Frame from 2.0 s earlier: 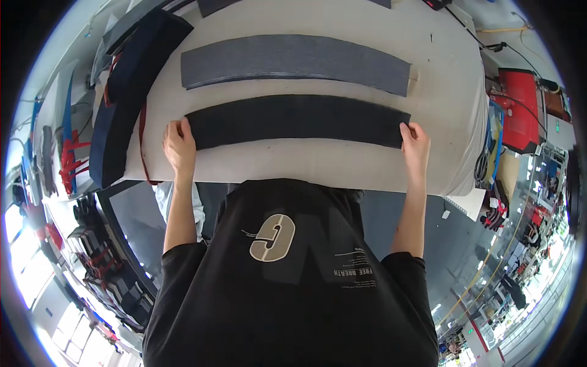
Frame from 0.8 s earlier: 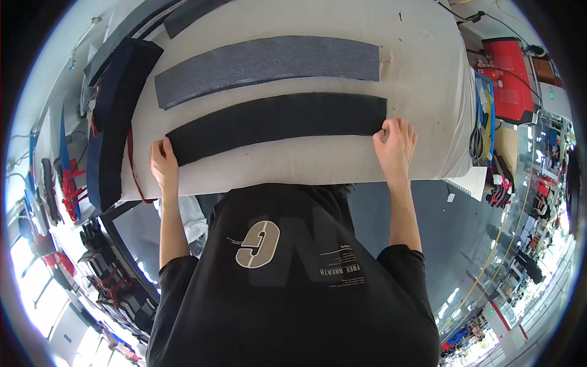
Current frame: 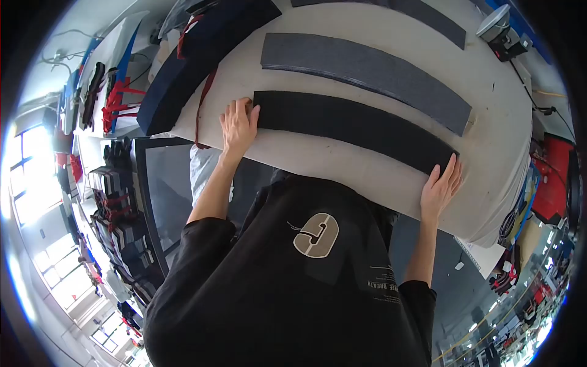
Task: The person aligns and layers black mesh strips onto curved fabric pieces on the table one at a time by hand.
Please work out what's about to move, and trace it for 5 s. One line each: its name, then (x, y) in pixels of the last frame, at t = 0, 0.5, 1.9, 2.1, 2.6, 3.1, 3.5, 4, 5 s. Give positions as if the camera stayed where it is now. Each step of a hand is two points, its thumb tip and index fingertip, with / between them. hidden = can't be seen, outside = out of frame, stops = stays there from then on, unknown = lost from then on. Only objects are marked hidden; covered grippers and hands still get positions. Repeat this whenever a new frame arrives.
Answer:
curved gray fabric piece: (374, 68) (374, 68) (375, 67) (388, 68) (377, 41) outside outside (315, 95) (340, 106)
black mesh strip: hidden hidden (448, 106) (448, 106) (448, 106) (400, 54) (391, 53) (446, 54) (446, 54)
left hand: (257, 108)/(248, 101) (420, 104)/(430, 88) (439, 74)/(434, 74) (403, 19)/(404, 21) (419, 20)/outside outside (211, 12)/outside (234, 83)/(239, 78) (259, 104)/(253, 111)
right hand: (439, 165)/(455, 154) (474, 171)/(482, 162) (453, 130)/(455, 132) (455, 127)/(466, 124) (425, 17)/(421, 30) unknown

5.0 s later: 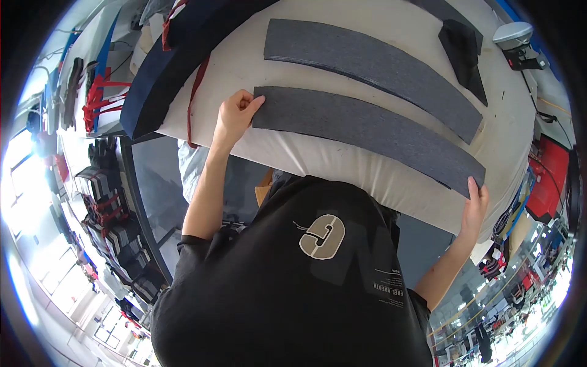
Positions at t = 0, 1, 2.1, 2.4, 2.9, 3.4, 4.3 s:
curved gray fabric piece: (376, 127) (392, 149) stops
black mesh strip: (463, 58) (463, 58) (443, 168) (429, 142) (413, 141) (386, 121) (457, 142)
left hand: (261, 98)/(254, 106) (280, 62)/(275, 59) (518, 184)/(524, 169) (477, 154)/(484, 122) (342, 116)/(340, 109) (291, 102)/(293, 100) (489, 161)/(515, 111)
right hand: (471, 178)/(467, 176) (470, 175)/(472, 170) (523, 200)/(513, 113) (462, 183)/(460, 166) (477, 184)/(476, 178) (473, 162)/(472, 164) (479, 158)/(473, 141)

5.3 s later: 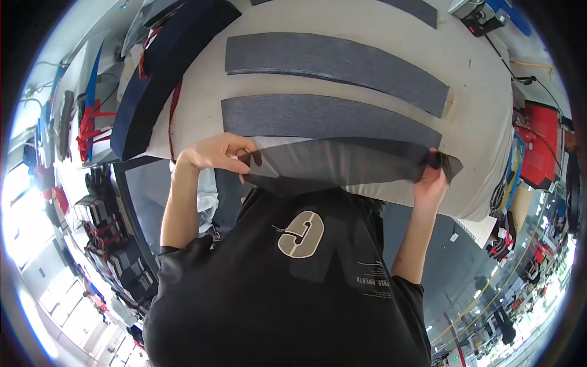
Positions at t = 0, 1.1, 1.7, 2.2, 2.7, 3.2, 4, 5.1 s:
black mesh strip: (344, 162) (339, 143) (344, 126) (336, 118) (336, 120) (335, 120) stops
left hand: (248, 173)/(254, 162) (233, 121)/(235, 121) (224, 114)/(226, 115) (224, 108)/(225, 115) (225, 109)/(224, 115) (225, 108)/(224, 115) (224, 66)/(222, 54) (240, 66)/(235, 62)
right hand: (447, 161)/(441, 151) (441, 181)/(436, 169) (450, 164)/(445, 161) (432, 141)/(429, 146) (433, 145)/(432, 150) (434, 143)/(434, 151) (452, 134)/(450, 131) (393, 86)/(387, 84)

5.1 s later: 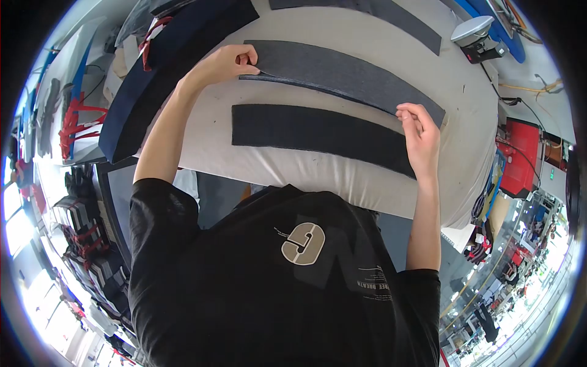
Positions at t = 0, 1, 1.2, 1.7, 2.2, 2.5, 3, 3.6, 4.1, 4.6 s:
curved gray fabric piece: (349, 74) (338, 71) (325, 81) (346, 81) (343, 78) (343, 80) (354, 65) (389, 58) (441, 55) (486, 59)
black mesh strip: hidden hidden hidden hidden hidden hidden (290, 62) (358, 75) stops
left hand: (252, 71)/(248, 66) (269, 55)/(274, 48) (310, 59)/(321, 49) (336, 66)/(341, 46) (332, 70)/(337, 63) (333, 73)/(339, 67) (249, 54)/(248, 50) (399, 84)/(410, 41) unknown
right hand: (406, 112)/(400, 109) (351, 79)/(347, 71) (327, 59)/(326, 52) (347, 64)/(342, 66) (348, 68)/(346, 68) (346, 73)/(347, 73) (414, 80)/(408, 76) (419, 70)/(423, 61) unknown

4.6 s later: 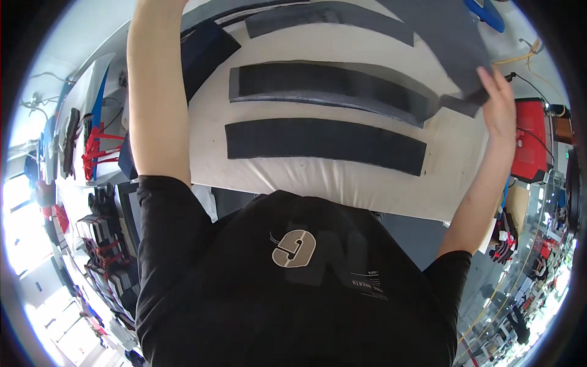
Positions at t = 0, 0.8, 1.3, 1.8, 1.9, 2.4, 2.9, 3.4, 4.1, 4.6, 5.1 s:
curved gray fabric piece: (436, 23) (327, 143) (325, 142) (326, 144) (326, 143) (328, 144) (333, 144) (327, 135) stops
black mesh strip: (338, 81) (338, 81) (338, 81) (338, 81) (338, 81) (338, 81) (338, 81) (340, 80) (395, 92) (459, 148) (413, 215)
right hand: (475, 72)/(471, 57) (422, 143)/(423, 149) (415, 139)/(416, 146) (414, 143)/(414, 145) (411, 144)/(413, 145) (412, 154)/(414, 150) (423, 157)/(428, 165) (435, 144)/(437, 136) (376, 123)/(376, 108) (541, 212)/(544, 169) (497, 223)/(502, 202)

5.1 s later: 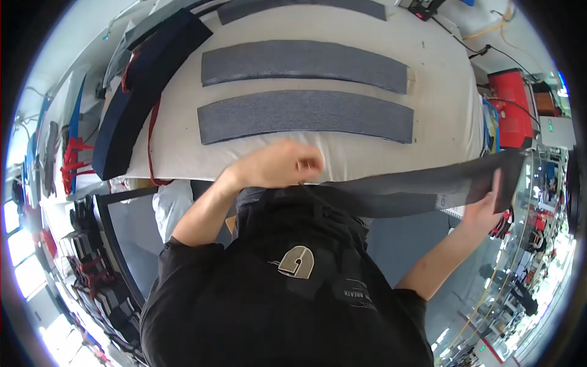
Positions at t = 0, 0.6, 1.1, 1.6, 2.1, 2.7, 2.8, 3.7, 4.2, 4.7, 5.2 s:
black mesh strip: (408, 193) (356, 169) (362, 170) (313, 118) (313, 118) (312, 120) (314, 117) (302, 115) (306, 113) stops
left hand: (315, 174)/(319, 168) (213, 67)/(210, 59) (341, 176)/(346, 169) (311, 99)/(308, 98) (316, 103)/(308, 100) (318, 104)/(311, 96) (310, 112)/(306, 102) (215, 110)/(209, 112) (203, 113)/(198, 115) (194, 110)/(197, 116) (197, 83)/(197, 79)
right hand: (502, 173)/(502, 153) (393, 136)/(386, 131) (425, 127)/(414, 114) (405, 129)/(407, 131) (407, 129)/(411, 131) (362, 122)/(368, 103) stops

